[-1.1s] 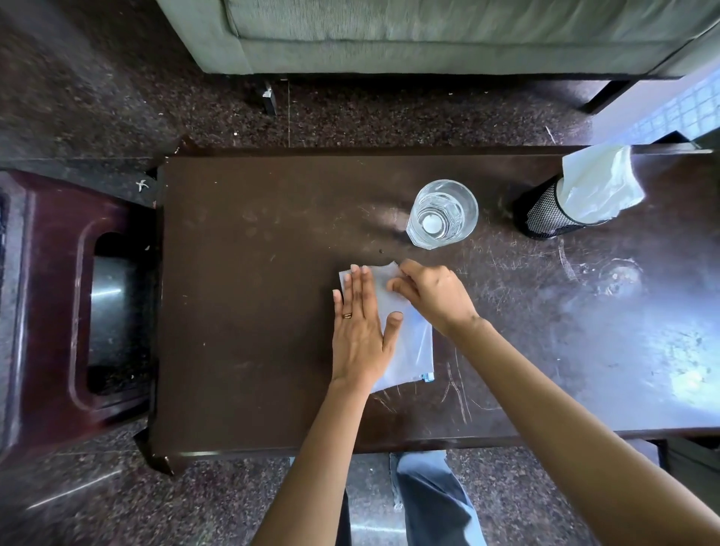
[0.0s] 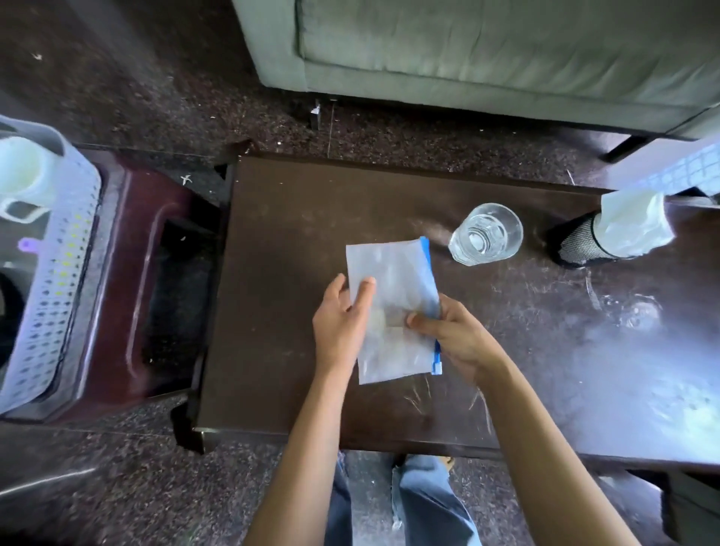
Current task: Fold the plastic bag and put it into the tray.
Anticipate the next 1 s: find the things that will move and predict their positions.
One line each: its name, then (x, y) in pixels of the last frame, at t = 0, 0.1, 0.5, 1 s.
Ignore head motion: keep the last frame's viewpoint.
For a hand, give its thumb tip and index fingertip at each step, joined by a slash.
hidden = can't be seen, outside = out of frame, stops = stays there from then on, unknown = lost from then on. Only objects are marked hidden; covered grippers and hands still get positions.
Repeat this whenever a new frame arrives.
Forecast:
translucent plastic bag with blue zipper: (394, 310) (360, 301) (145, 209) outside
left hand: (370, 279)/(354, 273) (332, 277)/(342, 285) (102, 213)/(118, 205) outside
right hand: (404, 321)/(401, 311) (371, 305)/(371, 299) (213, 231)/(207, 211) outside

